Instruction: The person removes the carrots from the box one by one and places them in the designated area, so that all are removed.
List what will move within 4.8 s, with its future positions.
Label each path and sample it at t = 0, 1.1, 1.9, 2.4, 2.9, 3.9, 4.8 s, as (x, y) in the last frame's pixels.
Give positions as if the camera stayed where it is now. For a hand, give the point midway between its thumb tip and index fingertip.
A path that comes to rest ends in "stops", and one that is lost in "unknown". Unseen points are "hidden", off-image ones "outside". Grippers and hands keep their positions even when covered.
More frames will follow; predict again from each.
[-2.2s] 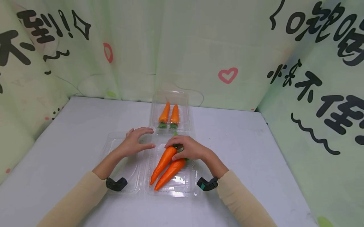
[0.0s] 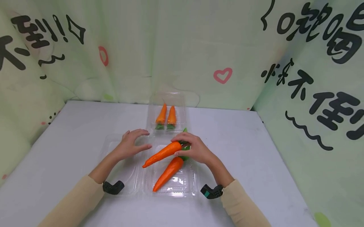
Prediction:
slim orange toy carrot with green leaves: (167, 152) (174, 148) (180, 146) (184, 144) (188, 143) (191, 143) (195, 140)
right hand: (178, 147) (187, 145) (192, 143) (196, 142) (199, 141) (202, 142) (206, 140)

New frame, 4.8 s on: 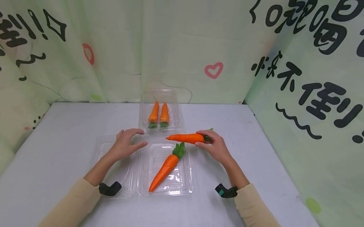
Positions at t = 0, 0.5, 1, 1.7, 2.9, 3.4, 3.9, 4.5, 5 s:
slim orange toy carrot with green leaves: (189, 138) (192, 137) (194, 135) (197, 134) (199, 134) (201, 135) (202, 136) (203, 138) (202, 141)
right hand: (201, 137) (203, 137) (204, 136) (206, 135) (209, 136) (211, 136) stops

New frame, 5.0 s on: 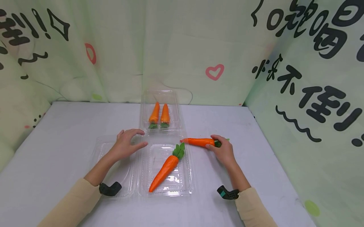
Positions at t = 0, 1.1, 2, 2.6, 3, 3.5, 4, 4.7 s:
right hand: (213, 139) (221, 137) (216, 135) (208, 134) (201, 135) (194, 139) (187, 141) (181, 145)

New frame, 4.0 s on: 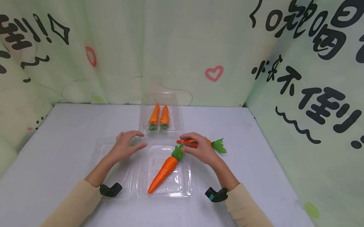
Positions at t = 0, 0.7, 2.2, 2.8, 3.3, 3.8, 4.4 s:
right hand: (186, 143) (180, 147) (175, 151) (174, 154) (173, 157) (173, 159) (174, 164)

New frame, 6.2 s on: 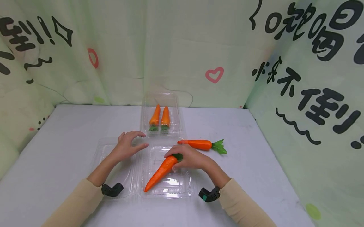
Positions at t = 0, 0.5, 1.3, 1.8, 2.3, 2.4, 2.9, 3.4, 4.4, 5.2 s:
thick orange toy carrot with green leaves: (163, 170) (163, 168) (165, 164) (167, 159) (170, 155) (171, 155) (176, 152) (181, 151) (185, 149) (188, 149)
right hand: (174, 162) (174, 161) (176, 157) (179, 153) (182, 150) (183, 150) (187, 148) (192, 147) (197, 146) (199, 147)

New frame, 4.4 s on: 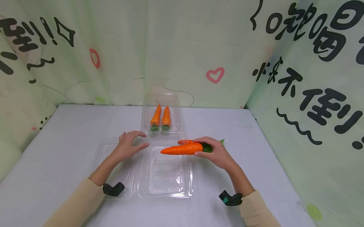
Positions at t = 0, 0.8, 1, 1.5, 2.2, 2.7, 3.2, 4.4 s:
thick orange toy carrot with green leaves: (186, 149) (188, 149) (189, 149) (190, 150) (194, 149) (196, 149) (197, 149) (202, 149)
right hand: (198, 146) (200, 147) (201, 147) (202, 147) (205, 147) (207, 148) (209, 148) (214, 148)

